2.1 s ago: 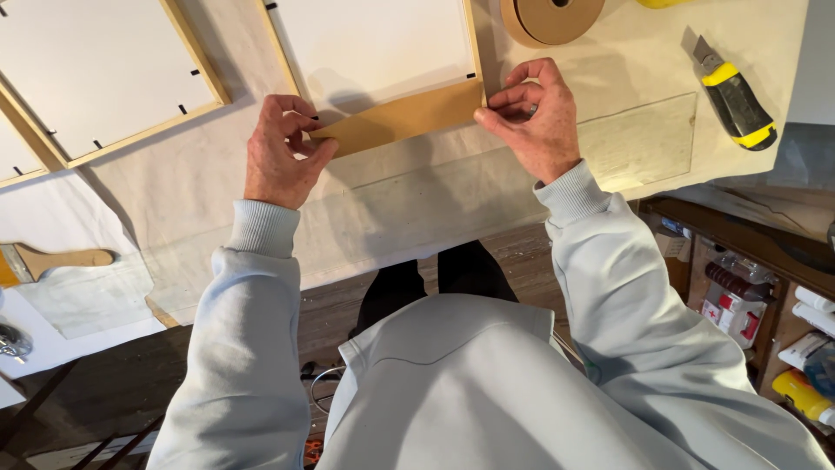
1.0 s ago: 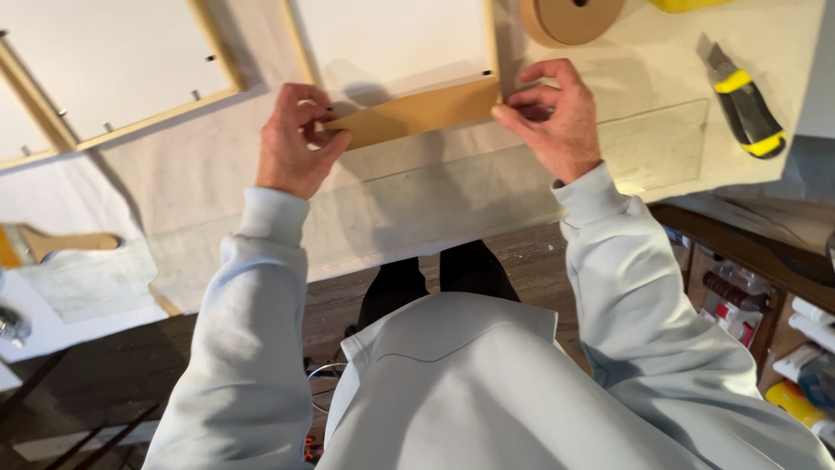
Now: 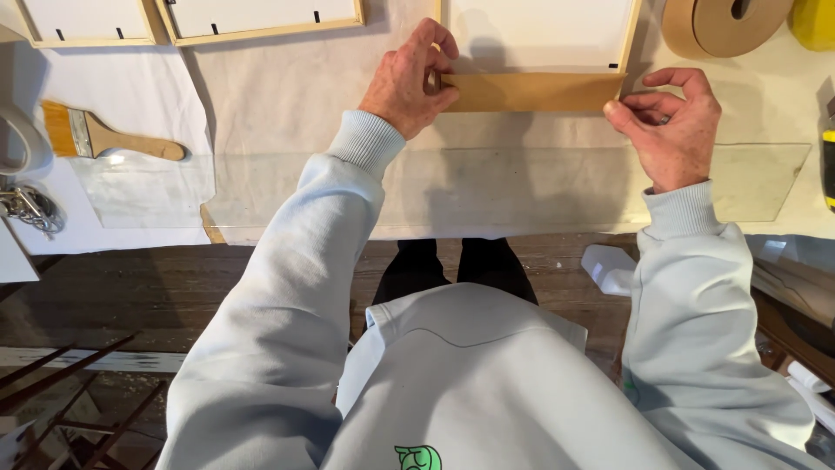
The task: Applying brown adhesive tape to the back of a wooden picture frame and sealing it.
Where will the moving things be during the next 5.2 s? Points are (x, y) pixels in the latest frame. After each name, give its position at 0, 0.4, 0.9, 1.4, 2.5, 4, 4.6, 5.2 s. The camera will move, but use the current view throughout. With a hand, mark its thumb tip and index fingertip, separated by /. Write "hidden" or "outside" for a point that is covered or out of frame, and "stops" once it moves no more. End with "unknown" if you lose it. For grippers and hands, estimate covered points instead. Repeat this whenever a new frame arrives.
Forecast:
cut strip of brown paper tape: (530, 93) (531, 91) (527, 88) (518, 87) (518, 87) (523, 76) stops
left hand: (448, 95)/(448, 55) (448, 103)/(448, 58) (446, 101)/(447, 57) (445, 116)/(418, 63) (427, 122)/(400, 73) (412, 250)/(404, 221) (463, 149)/(434, 88) (466, 143)/(434, 93)
right hand: (614, 112)/(649, 83) (614, 111)/(653, 83) (612, 109)/(651, 82) (594, 108)/(631, 95) (439, 114)/(444, 89) (559, 248)/(571, 226) (574, 97)/(577, 91) (556, 86)/(556, 86)

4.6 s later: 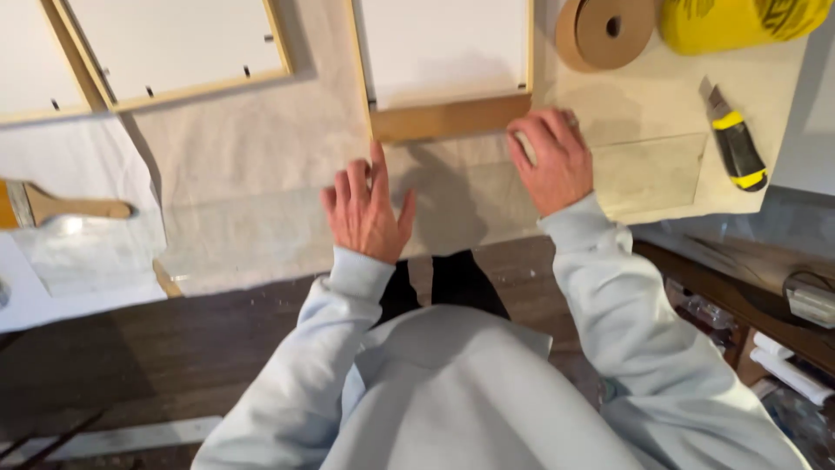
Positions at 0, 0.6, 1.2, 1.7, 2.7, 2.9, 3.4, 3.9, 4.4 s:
left hand: (414, 190)/(380, 140) (416, 184)/(380, 143) (396, 187)/(378, 143) (388, 150)/(390, 142) (386, 148)/(386, 150) (388, 146)/(388, 148) (391, 147)/(388, 148) (385, 151)/(382, 143) (385, 151)/(383, 146)
right hand: (505, 134)/(507, 130) (488, 128)/(488, 128) (392, 142)/(389, 141) (433, 139)/(432, 140) (404, 144)/(402, 138) (428, 139)/(426, 137) (518, 139)/(517, 127) (426, 146)/(416, 136) (524, 136)/(520, 123)

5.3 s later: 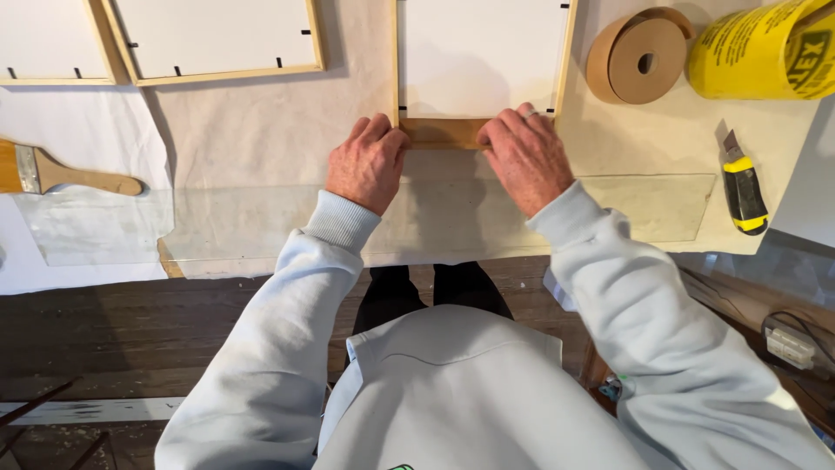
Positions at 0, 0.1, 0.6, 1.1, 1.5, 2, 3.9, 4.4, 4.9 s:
left hand: (403, 150)/(400, 146) (403, 150)/(401, 147) (404, 151)/(399, 151) (409, 154)/(415, 144) (516, 278)/(540, 259) outside (822, 408)/(809, 383) outside/(833, 382) outside
right hand: (489, 152)/(486, 138) (472, 147)/(469, 138) (466, 146)/(464, 142) (541, 159)/(541, 145) (574, 285)/(589, 275) outside unknown

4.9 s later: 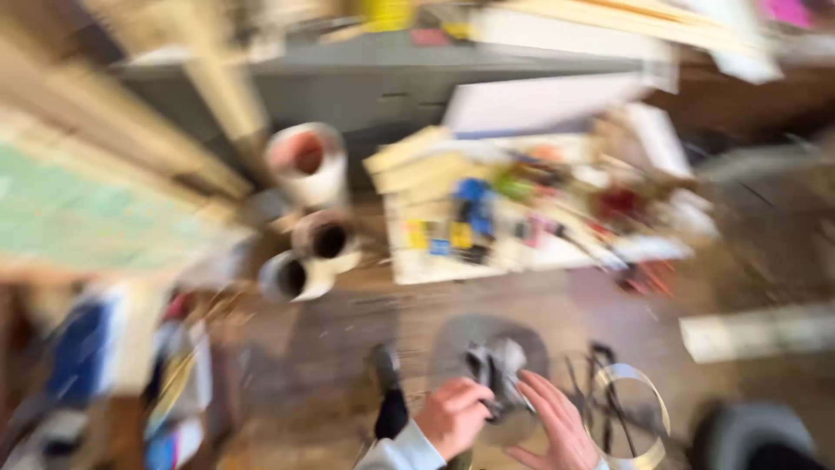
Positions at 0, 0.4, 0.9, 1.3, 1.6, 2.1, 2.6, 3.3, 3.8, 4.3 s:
dark gray cloth: (497, 372) (382, 434) (163, 304) (245, 249) (234, 184) (167, 122) (137, 78) (262, 150) (277, 125) (261, 162)
left hand: (486, 416)/(490, 415) (349, 442)/(348, 439) (145, 305)/(138, 267) (227, 321)/(229, 287) (198, 268)/(190, 230) (210, 196)/(152, 130) (214, 192)/(161, 129) (167, 165)/(162, 132) (188, 173)/(167, 130) (225, 188)/(178, 128)
right hand: (520, 460)/(518, 407) (415, 384)/(405, 358) (244, 264)/(230, 248) (274, 208)/(316, 189) (247, 164)/(254, 133) (189, 123)/(194, 86) (160, 94)/(174, 62) (266, 161)/(292, 130) (293, 146)/(298, 115) (272, 174)/(279, 141)

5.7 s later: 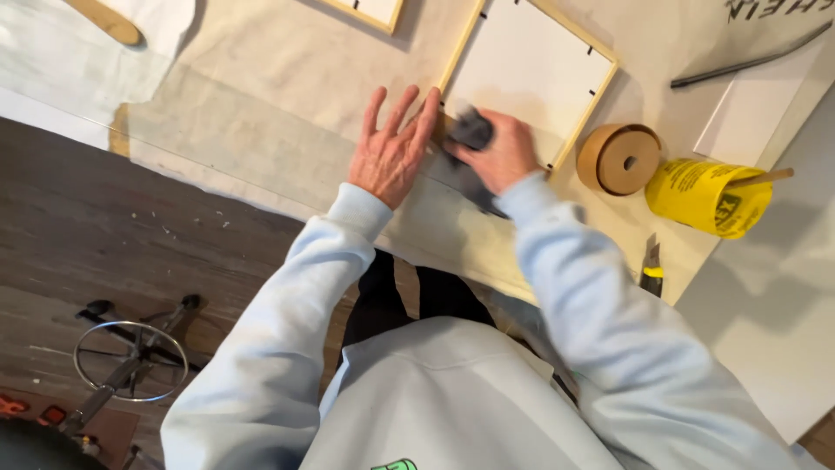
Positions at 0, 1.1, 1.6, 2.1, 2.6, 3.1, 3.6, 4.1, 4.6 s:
square wooden picture frame with white backing: (519, 84) (519, 84) (515, 18) (533, 73) (513, 66) (493, 68) stops
cut strip of brown paper tape: (464, 165) (464, 165) (422, 59) (562, 27) (532, 15) (512, 16) (518, 20) stops
roll of brown paper tape: (620, 159) (620, 159) (620, 159) (620, 159) (620, 159) (620, 159) (620, 159) (605, 156) (533, 177)
dark gray cloth: (472, 146) (620, 238) stops
left hand: (416, 135)/(435, 87) (460, 178)/(436, 160) (431, 120)/(399, 69) (512, 32)/(546, 10) (423, 116)/(429, 43) (410, 132)/(417, 65) (570, 171)/(587, 117) (598, 156)/(598, 119) (481, 135)/(497, 125)
right hand: (453, 148)/(470, 130) (531, 137)/(565, 91) (542, 60)/(581, 28) (465, 171)/(460, 154) (492, 170)/(492, 155) (486, 176)/(486, 154) (566, 203)/(608, 193) (586, 170)/(618, 178) (515, 209)/(558, 173)

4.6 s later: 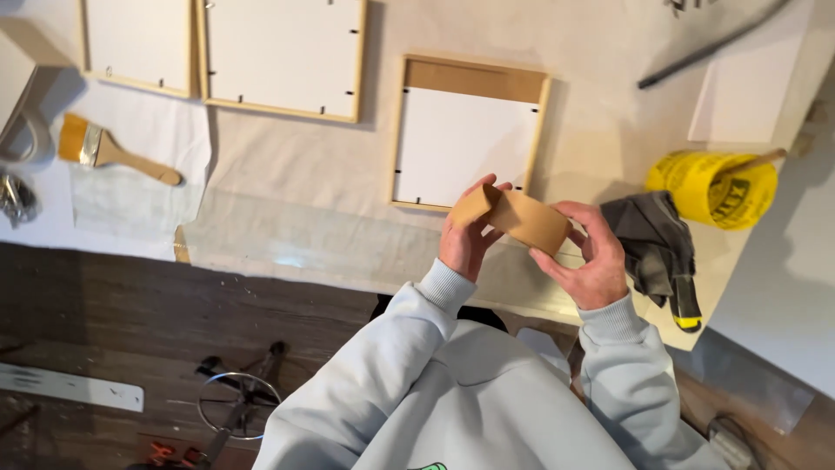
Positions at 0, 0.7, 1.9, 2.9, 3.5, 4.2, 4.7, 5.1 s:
roll of brown paper tape: (532, 222) (527, 231) (532, 211) (569, 213) (576, 212) (574, 210) (569, 222) (569, 222)
left hand: (474, 197)/(491, 178) (423, 210)/(441, 192) (413, 223)/(417, 202) (429, 231)/(421, 202) (428, 231)/(423, 200) (428, 229)/(425, 202) (427, 226)/(426, 191) (419, 225)/(421, 185)
right hand: (527, 254)/(558, 210) (518, 249)/(551, 206) (527, 223)/(544, 184) (567, 229)/(581, 190) (575, 229)/(592, 193) (557, 228)/(575, 179) (534, 231)/(527, 200) (437, 229)/(442, 230)

